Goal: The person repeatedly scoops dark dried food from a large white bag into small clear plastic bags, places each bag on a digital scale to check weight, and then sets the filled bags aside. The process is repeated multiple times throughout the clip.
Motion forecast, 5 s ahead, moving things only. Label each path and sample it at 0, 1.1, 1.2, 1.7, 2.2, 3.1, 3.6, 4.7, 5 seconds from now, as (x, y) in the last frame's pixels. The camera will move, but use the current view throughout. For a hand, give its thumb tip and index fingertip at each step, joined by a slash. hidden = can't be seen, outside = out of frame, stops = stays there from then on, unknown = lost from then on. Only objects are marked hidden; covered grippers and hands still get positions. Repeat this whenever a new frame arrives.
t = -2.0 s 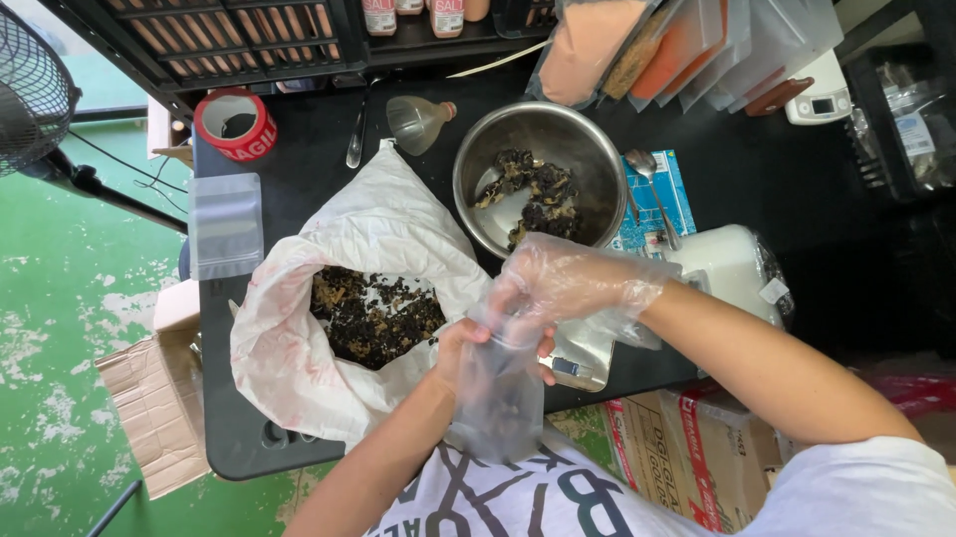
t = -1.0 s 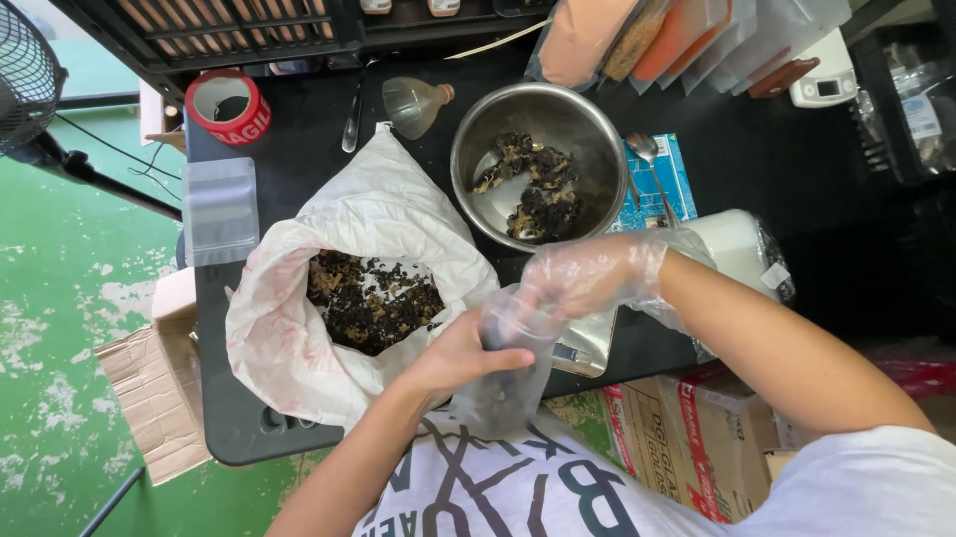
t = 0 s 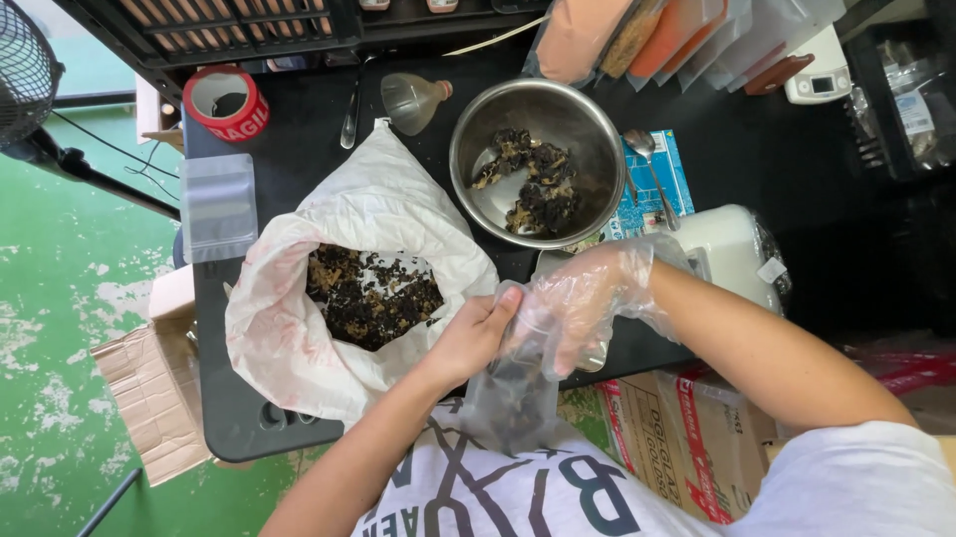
clear zip pouch of dried food: (512, 376) (511, 361) (510, 364) (535, 309) (552, 328) (459, 316) (483, 313) (484, 423) (478, 448)
left hand: (510, 293)/(517, 336) (512, 271)/(543, 285) (513, 277)/(542, 285) (521, 357)/(507, 296) (482, 326)/(495, 312) (452, 300)/(467, 300) (492, 313)/(495, 303) (472, 358)/(490, 344) (459, 382)/(484, 347)
right hand: (565, 376)/(518, 350) (546, 344)/(510, 326) (553, 351)/(516, 340) (565, 313)/(538, 334) (580, 328)/(551, 305) (502, 185)/(469, 145) (503, 172)/(489, 161) (508, 372)/(506, 363) (505, 386)/(501, 390)

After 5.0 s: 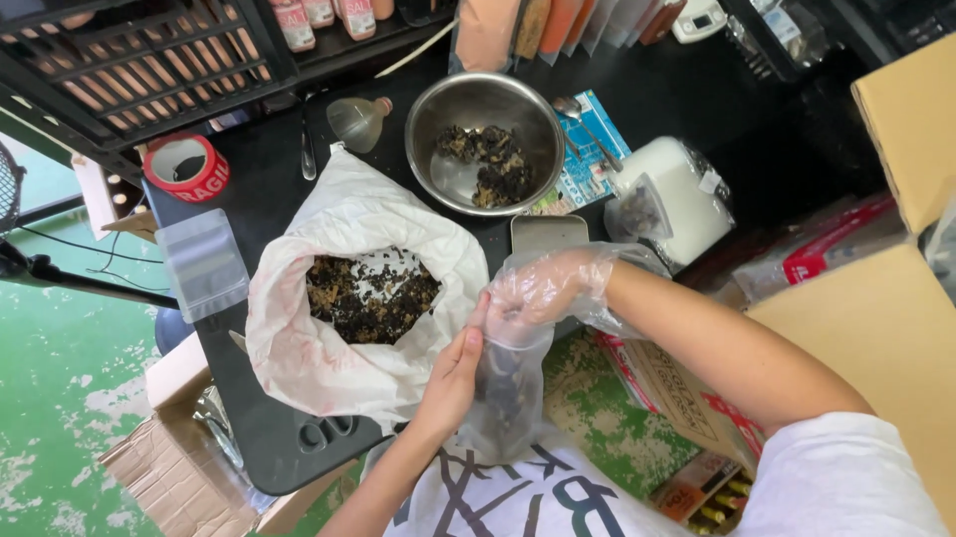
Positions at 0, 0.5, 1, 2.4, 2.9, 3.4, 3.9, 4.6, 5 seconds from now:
clear zip pouch of dried food: (508, 382) (503, 402) (584, 252) (597, 251) (551, 257) (564, 253) stops
left hand: (476, 323)/(487, 294) (485, 323)/(495, 308) (548, 288)/(549, 256) (612, 297)/(593, 237) (552, 275)/(525, 210) (550, 269)/(510, 205) (546, 277)/(514, 216) (446, 367)/(439, 358) (429, 373)/(434, 372)
right hand: (515, 326)/(513, 333) (496, 334)/(493, 344) (601, 250)/(606, 256) (651, 235)/(641, 240) (583, 249)/(581, 242) (617, 236)/(610, 226) (610, 226)/(596, 221) (350, 345)/(332, 305) (363, 287)/(359, 282)

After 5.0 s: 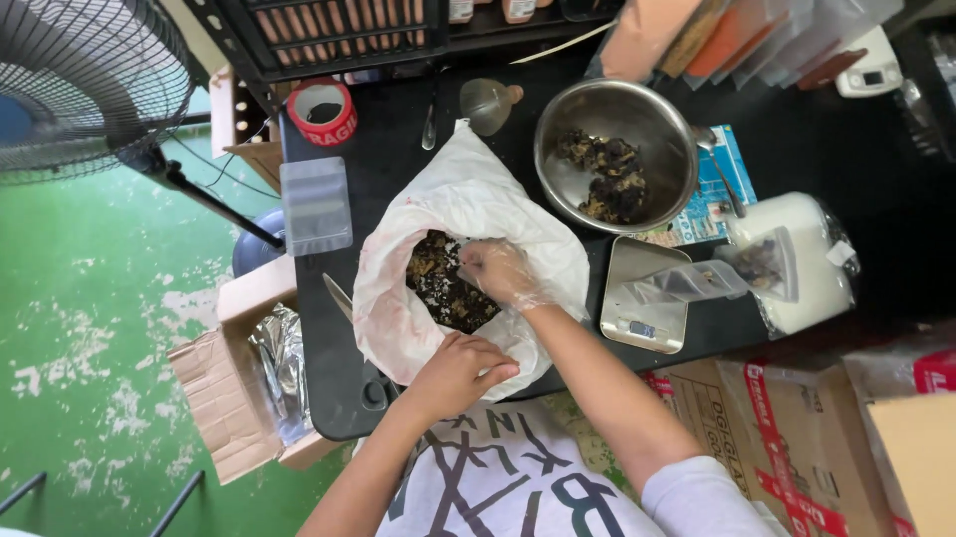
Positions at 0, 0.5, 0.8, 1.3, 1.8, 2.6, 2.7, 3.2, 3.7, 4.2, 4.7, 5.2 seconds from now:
left hand: (518, 368)/(517, 367) (500, 339)/(506, 335) (578, 342)/(591, 345) (580, 348)/(594, 347) (432, 310)/(446, 282) (467, 264)/(474, 253) (475, 268)/(481, 259) (467, 270)/(476, 264) (490, 277)/(493, 261) (496, 280)/(498, 267) (487, 319)/(486, 290) (470, 302)/(474, 284)
right hand: (463, 265)/(460, 259) (493, 275)/(493, 249) (729, 289)/(746, 267) (723, 270)/(717, 260) (481, 327)/(463, 280) (483, 281)/(482, 264) (481, 284)/(480, 262) (499, 273)/(499, 257) (719, 263)/(723, 241) (706, 285)/(695, 263) (561, 300)/(553, 289) (578, 283)/(574, 265)

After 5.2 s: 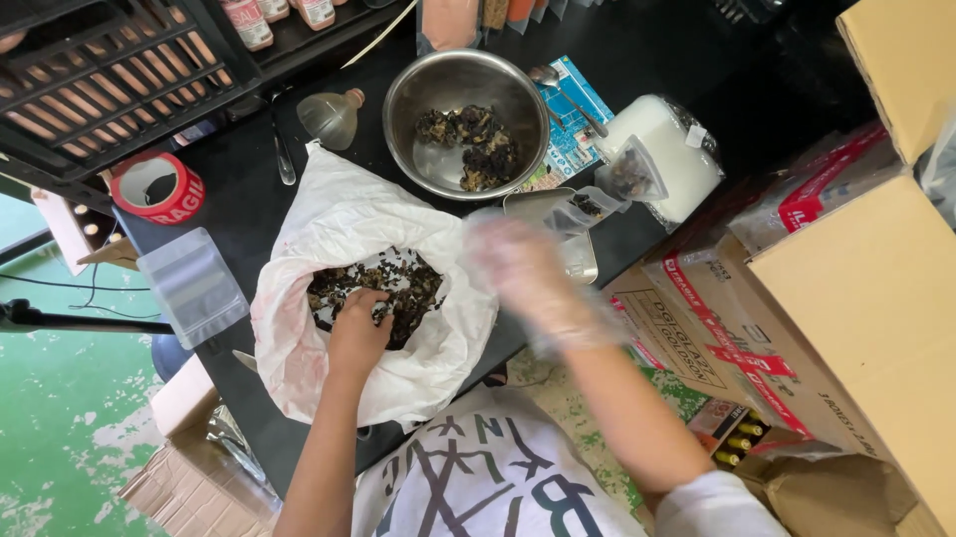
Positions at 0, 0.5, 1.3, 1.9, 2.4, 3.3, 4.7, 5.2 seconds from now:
clear zip pouch of dried food: (575, 212) (570, 221) (539, 390) (528, 396) (528, 397) (513, 394) (530, 390) (522, 367)
left hand: (387, 318)/(384, 299) (497, 266)/(496, 247) (520, 329)/(543, 329) (493, 331)/(510, 294) (519, 351)/(513, 296) (538, 371)/(535, 351) (540, 387)/(536, 388) (538, 391)/(532, 374)
right hand: (471, 263)/(461, 247) (584, 219)/(588, 223) (554, 360)/(546, 355) (530, 360)/(510, 352) (528, 346)/(517, 351) (517, 369)/(501, 348) (501, 355)/(522, 361) (551, 308)/(549, 313)

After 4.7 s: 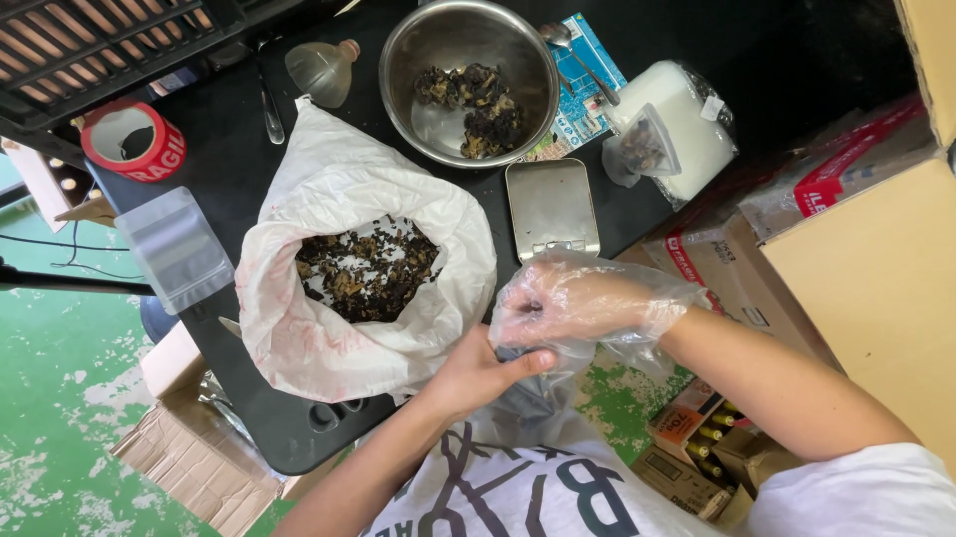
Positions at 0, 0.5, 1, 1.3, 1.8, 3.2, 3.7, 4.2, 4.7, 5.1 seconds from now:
clear zip pouch of dried food: (530, 373) (524, 350) (509, 359) (513, 370) (509, 368) (496, 371) (504, 373) (505, 370) (501, 359) (503, 346)
left hand: (540, 370)/(536, 370) (539, 375)/(533, 356) (535, 376)/(523, 355) (536, 362)/(535, 334) (504, 312)/(533, 306) (516, 342)/(534, 310) (525, 372)/(514, 368) (531, 359)/(505, 369) (527, 346)/(517, 356) (497, 283)/(501, 297)
right hand: (502, 337)/(524, 344) (558, 290)/(555, 295) (545, 327)/(549, 326) (550, 332)/(556, 342) (528, 351)/(538, 359) (478, 332)/(467, 322) (476, 331)/(482, 329) (488, 321)/(517, 323) (524, 321)/(545, 333) (533, 300)/(536, 316)

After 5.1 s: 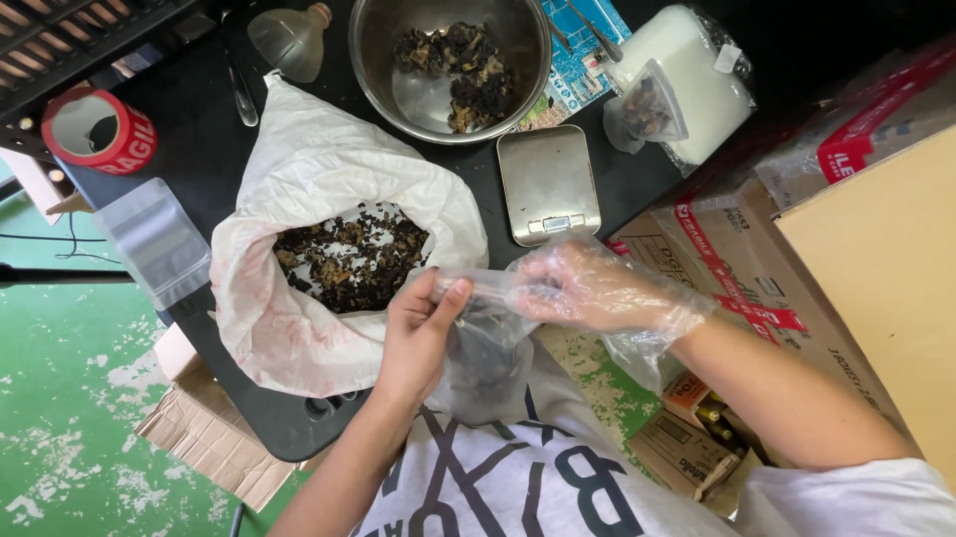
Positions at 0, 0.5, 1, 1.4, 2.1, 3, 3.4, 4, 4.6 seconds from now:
clear zip pouch of dried food: (481, 346) (506, 346) (527, 287) (612, 186) outside hidden hidden hidden hidden
clear zip pouch of dried food: (645, 109) (645, 109) (645, 109) (656, 156) outside hidden hidden hidden hidden
empty clear zip pouch: (154, 242) (154, 242) (154, 242) (154, 242) (154, 242) (154, 242) (176, 223) (142, 248) (163, 211)
left hand: (474, 278)/(478, 293) (543, 344)/(531, 333) (573, 264)/(524, 275) (639, 173)/(622, 144) outside (478, 165)/(487, 157) (206, 255)/(200, 243) (212, 261)/(208, 259) (222, 254)/(233, 262)
right hand: (513, 296)/(517, 312) (546, 281)/(543, 296) (654, 150)/(707, 118) (726, 118)/(721, 92) outside (504, 173)/(487, 129) (250, 304)/(231, 273) (206, 271)/(196, 263) (291, 226)/(313, 230)

